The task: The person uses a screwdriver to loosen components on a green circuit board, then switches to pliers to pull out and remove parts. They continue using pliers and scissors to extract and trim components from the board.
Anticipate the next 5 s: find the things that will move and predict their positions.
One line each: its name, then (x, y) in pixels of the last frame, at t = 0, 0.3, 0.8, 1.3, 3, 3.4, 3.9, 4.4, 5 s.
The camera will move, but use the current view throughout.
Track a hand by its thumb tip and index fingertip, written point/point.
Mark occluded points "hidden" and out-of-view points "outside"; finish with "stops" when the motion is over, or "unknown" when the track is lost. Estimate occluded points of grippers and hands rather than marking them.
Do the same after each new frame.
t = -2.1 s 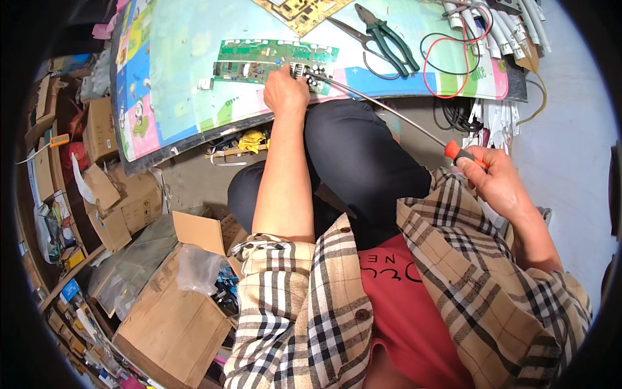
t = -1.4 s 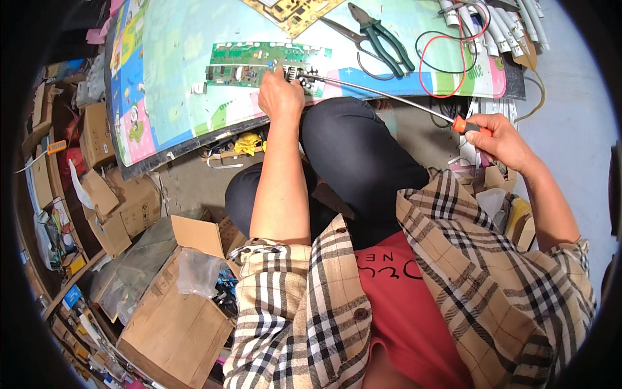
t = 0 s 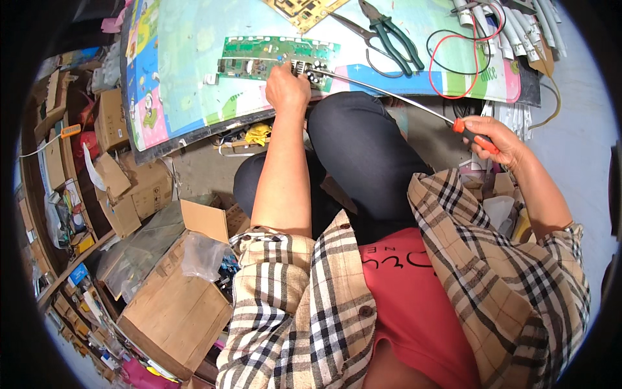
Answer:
long screwdriver with red and black handle: (412, 102) (412, 99) (412, 98) (411, 97) (413, 95) (414, 90) (406, 108) (405, 112) (406, 115)
right hand: (469, 120)/(459, 128) (465, 125)/(468, 110) (460, 131)/(465, 114) (475, 109)/(473, 107) (487, 126)/(483, 119) (484, 123)/(483, 114) (466, 150)/(461, 133) (463, 156)/(459, 141) (467, 151)/(458, 149)

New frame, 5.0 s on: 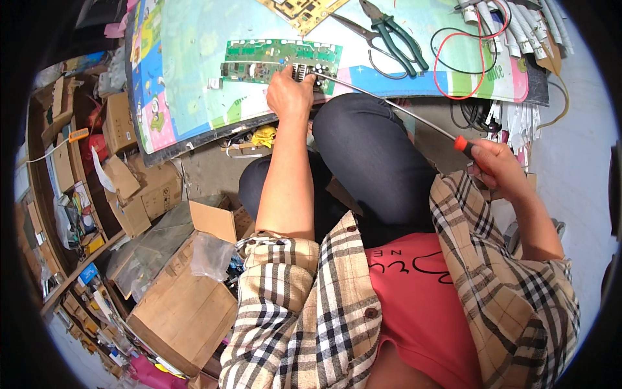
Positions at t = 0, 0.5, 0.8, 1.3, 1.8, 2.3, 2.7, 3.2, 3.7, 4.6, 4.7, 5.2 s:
long screwdriver with red and black handle: (412, 114) (416, 100) (414, 103) (414, 103) (414, 105) (416, 100) (416, 104) (418, 100) stops
right hand: (474, 150)/(465, 148) (480, 138)/(477, 116) (491, 114)/(477, 128) (483, 113)/(471, 130) (499, 124)/(488, 127) (496, 135)/(492, 137) (496, 136)/(485, 139) (495, 140)/(487, 141) (496, 136)/(488, 131) (500, 134)/(491, 133) (498, 136)/(491, 127) (496, 132)/(491, 122)

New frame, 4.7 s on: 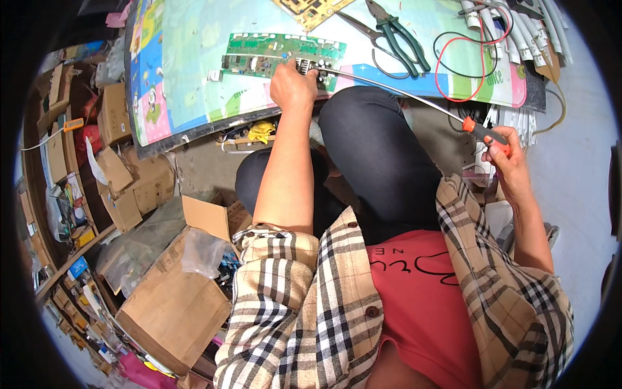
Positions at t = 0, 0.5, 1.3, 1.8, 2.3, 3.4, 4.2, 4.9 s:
long screwdriver with red and black handle: (420, 98) (419, 99) (414, 108) (414, 110) (413, 111) (418, 101) stops
right hand: (496, 139)/(489, 131) (494, 135)/(489, 126) (494, 140)/(481, 164) (499, 145)/(489, 173) (499, 146)/(489, 173) (490, 143)/(490, 131) (496, 145)/(488, 145) (486, 150)/(485, 138)

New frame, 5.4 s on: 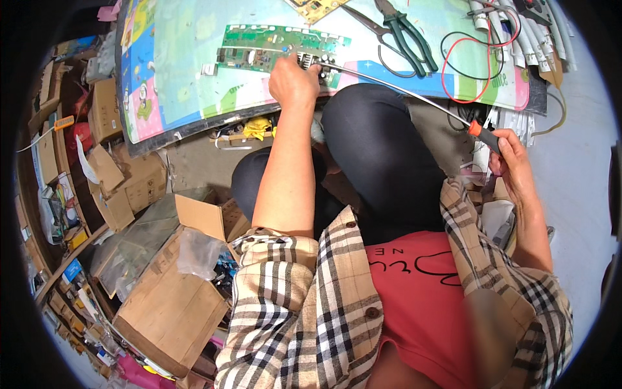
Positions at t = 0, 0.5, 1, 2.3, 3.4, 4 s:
right hand: (501, 138)/(494, 137) (502, 143)/(491, 152) (499, 148)/(493, 140) (504, 146)/(486, 171) (497, 156)/(490, 154) (486, 157)/(488, 147)

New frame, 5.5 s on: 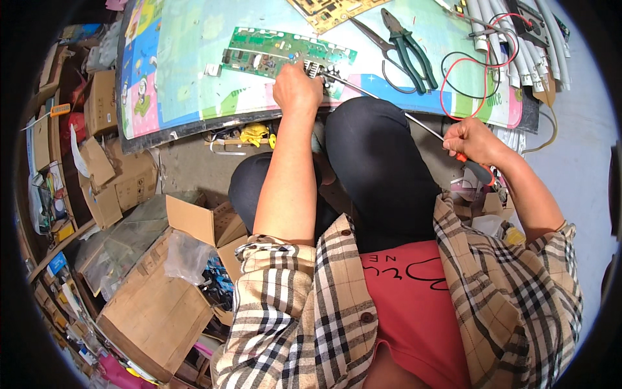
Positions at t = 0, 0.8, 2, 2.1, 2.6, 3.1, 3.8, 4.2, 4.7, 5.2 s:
long screwdriver with red and black handle: (415, 120) (419, 123) (462, 45) (447, 41) (416, 38) stops
green-handled pliers: (405, 46) (405, 46) (405, 46) (405, 46) (399, 43) (407, 27) (324, 45) (317, 51) (307, 64) (310, 63)
left hand: (319, 80)/(303, 70) (317, 79)/(301, 68) (312, 82)/(288, 70) (308, 85)/(285, 75) (323, 89)/(285, 74) (333, 88)/(293, 69) (330, 84)/(301, 73) (330, 83)/(302, 71) stops
right hand: (445, 146)/(450, 149) (443, 146)/(440, 147) (468, 72)/(466, 56) (458, 58)/(458, 41) (413, 80)/(420, 44) (423, 51)/(432, 50) (346, 30)/(340, 16) (337, 34)/(323, 17) (330, 46)/(306, 31) (337, 51)/(319, 31)

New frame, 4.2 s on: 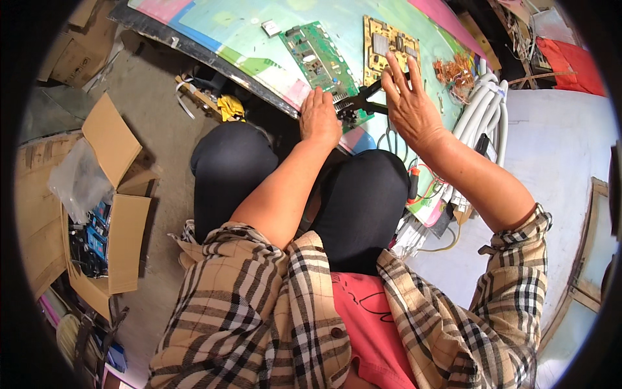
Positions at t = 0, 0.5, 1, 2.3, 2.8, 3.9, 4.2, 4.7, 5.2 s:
green-handled pliers: (371, 98) (360, 100) (362, 101) (357, 98) (355, 109) (393, 77) (394, 100) (355, 100) (365, 115)
small silver metal heat sink: hidden hidden hidden hidden hidden (345, 82) (357, 59) (329, 56) (269, 34)
left hand: (337, 121)/(327, 96) (333, 121)/(326, 94) (332, 122)/(327, 95) (322, 113)/(328, 74) (322, 114)/(328, 74) (324, 117)/(328, 76) (328, 91)/(321, 59) (322, 57)/(320, 62) (264, 26)/(264, 32)
right hand: (394, 102)/(396, 84) (386, 104)/(381, 81) (386, 111)/(387, 89) (376, 91)/(369, 78) (379, 112)/(376, 94) (436, 82)/(406, 54) (409, 142)/(406, 107) (368, 143)/(368, 118) (370, 153)/(347, 141)

